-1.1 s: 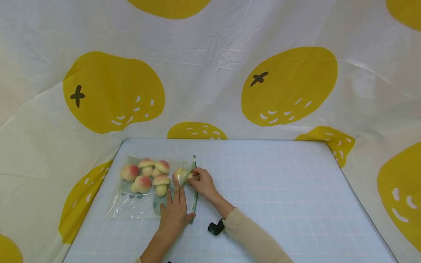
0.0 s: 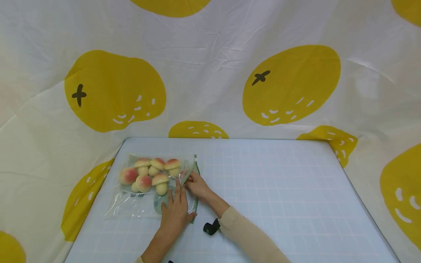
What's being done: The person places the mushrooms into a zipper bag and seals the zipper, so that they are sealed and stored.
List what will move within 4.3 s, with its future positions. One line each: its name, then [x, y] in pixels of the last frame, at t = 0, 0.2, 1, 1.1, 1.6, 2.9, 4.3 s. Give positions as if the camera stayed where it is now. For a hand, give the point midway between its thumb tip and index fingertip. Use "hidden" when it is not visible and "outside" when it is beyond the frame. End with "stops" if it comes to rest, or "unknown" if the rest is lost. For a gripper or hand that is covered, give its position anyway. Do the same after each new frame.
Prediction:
left hand: [189, 203] [188, 203] [189, 200] [189, 201] [189, 196] [195, 148] [197, 155]
right hand: [180, 179] [181, 179] [193, 180] [195, 180] [202, 176] [207, 164] [197, 158]

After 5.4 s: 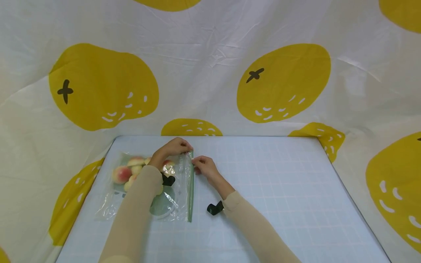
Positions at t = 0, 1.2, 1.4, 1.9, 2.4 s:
right hand: [191, 162] [190, 182] [190, 185] [191, 196] unknown

